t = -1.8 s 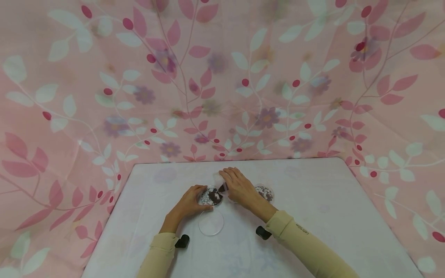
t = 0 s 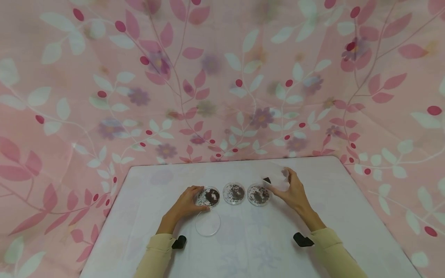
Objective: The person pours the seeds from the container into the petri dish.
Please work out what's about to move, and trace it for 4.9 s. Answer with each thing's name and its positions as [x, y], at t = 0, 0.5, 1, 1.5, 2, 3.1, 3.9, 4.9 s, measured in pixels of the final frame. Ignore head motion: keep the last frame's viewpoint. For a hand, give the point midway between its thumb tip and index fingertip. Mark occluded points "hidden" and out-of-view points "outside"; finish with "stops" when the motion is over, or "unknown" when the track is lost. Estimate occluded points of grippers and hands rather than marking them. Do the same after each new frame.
clear plastic seed container: [277, 178] [287, 188] [286, 191] stops
right hand: [277, 179] [290, 186] [290, 189] [291, 188] [291, 187] [236, 194] [208, 222] [208, 223]

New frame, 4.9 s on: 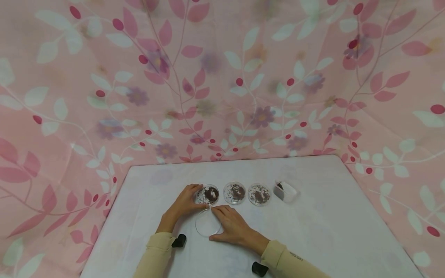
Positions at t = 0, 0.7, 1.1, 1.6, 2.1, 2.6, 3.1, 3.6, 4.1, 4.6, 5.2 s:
clear round petri dish lid: [208, 223] [211, 224] [218, 205] [224, 188] [224, 187] [222, 187] [220, 188] [214, 190] [210, 193] [206, 195] [206, 197]
right hand: [208, 224] [211, 221] [216, 205] [224, 187] [224, 187] [223, 186] [218, 188] [211, 191] [207, 193] [201, 197] [198, 199]

